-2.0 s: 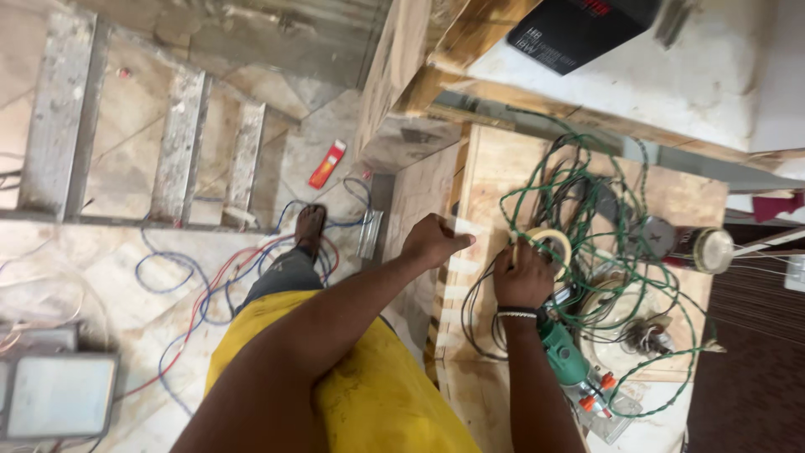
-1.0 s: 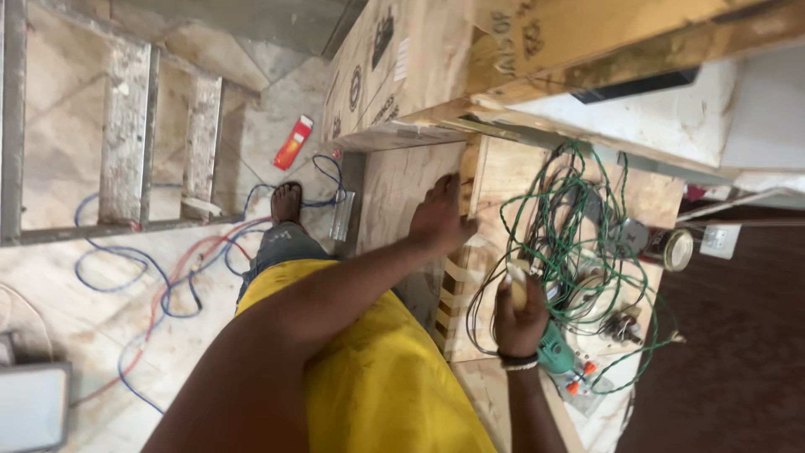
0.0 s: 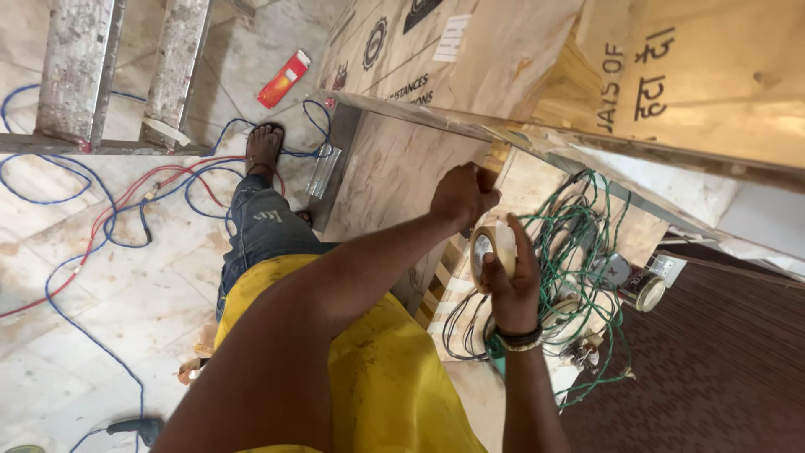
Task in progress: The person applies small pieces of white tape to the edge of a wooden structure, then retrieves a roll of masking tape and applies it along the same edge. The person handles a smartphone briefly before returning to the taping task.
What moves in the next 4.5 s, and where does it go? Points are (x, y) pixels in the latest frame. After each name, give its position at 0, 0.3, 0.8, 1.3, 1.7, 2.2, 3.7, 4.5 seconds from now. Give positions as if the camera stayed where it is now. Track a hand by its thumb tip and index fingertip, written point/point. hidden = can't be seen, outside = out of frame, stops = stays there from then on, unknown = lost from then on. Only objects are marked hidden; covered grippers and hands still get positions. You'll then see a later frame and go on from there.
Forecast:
roll of masking tape: (493, 255) (509, 239) (506, 245) (503, 237) (540, 238) hidden hidden (569, 234)
left hand: (499, 197)/(484, 188) (501, 202)/(481, 195) (495, 212)/(480, 213) (516, 238)/(500, 212) (511, 176)/(507, 183) (480, 150)/(474, 160) (521, 180)/(490, 168) (518, 172)/(477, 149)
right hand: (492, 256)/(508, 224) (510, 238)/(532, 202) (505, 244)/(523, 212) (490, 258)/(514, 200) (529, 242)/(524, 204) (505, 186)/(510, 174) (527, 188)/(530, 196) (532, 227)/(536, 213)

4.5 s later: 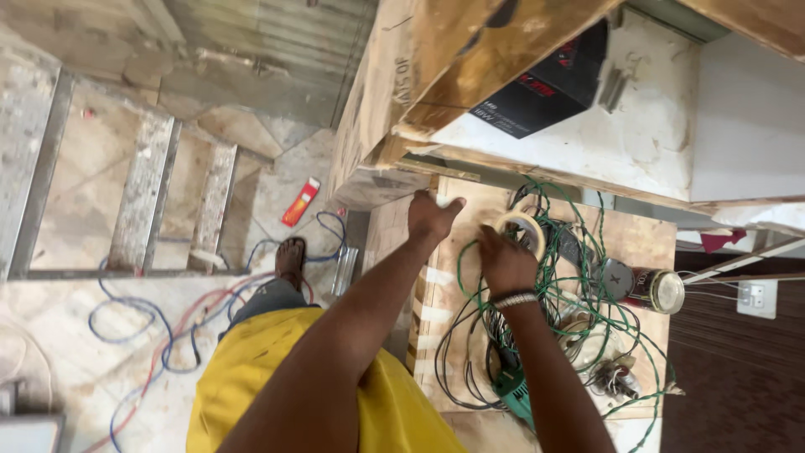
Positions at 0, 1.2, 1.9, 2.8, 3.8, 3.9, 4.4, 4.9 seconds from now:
roll of masking tape: (519, 235) (528, 247) (527, 248) (516, 248) (506, 270) (487, 269) hidden hidden
small thin cutting blade: hidden (494, 251) (495, 252) hidden hidden hidden (444, 227) (442, 228)
left hand: (464, 199)/(427, 193) (461, 218)/(425, 186) (453, 236)/(434, 229) (445, 286)/(420, 253) (429, 234)/(431, 237) (423, 226)/(426, 231) (435, 238)/(437, 248) (408, 227)/(413, 238)
right hand: (482, 238)/(483, 226) (493, 256)/(495, 238) (493, 253)/(495, 234) (497, 252)/(512, 231) (497, 277)/(501, 257) (472, 269)/(469, 248) (454, 248)/(457, 246) (451, 248)/(456, 259)

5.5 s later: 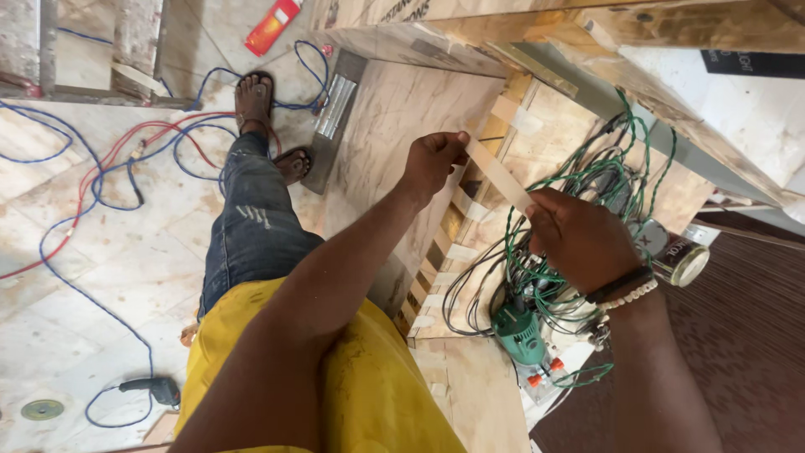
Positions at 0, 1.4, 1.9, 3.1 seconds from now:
roll of masking tape: hidden hidden (567, 197) (590, 203)
left hand: (466, 136)/(470, 146) (518, 170)/(479, 142) (519, 171)/(479, 130) (494, 176)/(462, 171)
right hand: (529, 205)/(530, 216) (532, 189)/(530, 190) (527, 193)/(523, 186) (550, 189)/(574, 172)

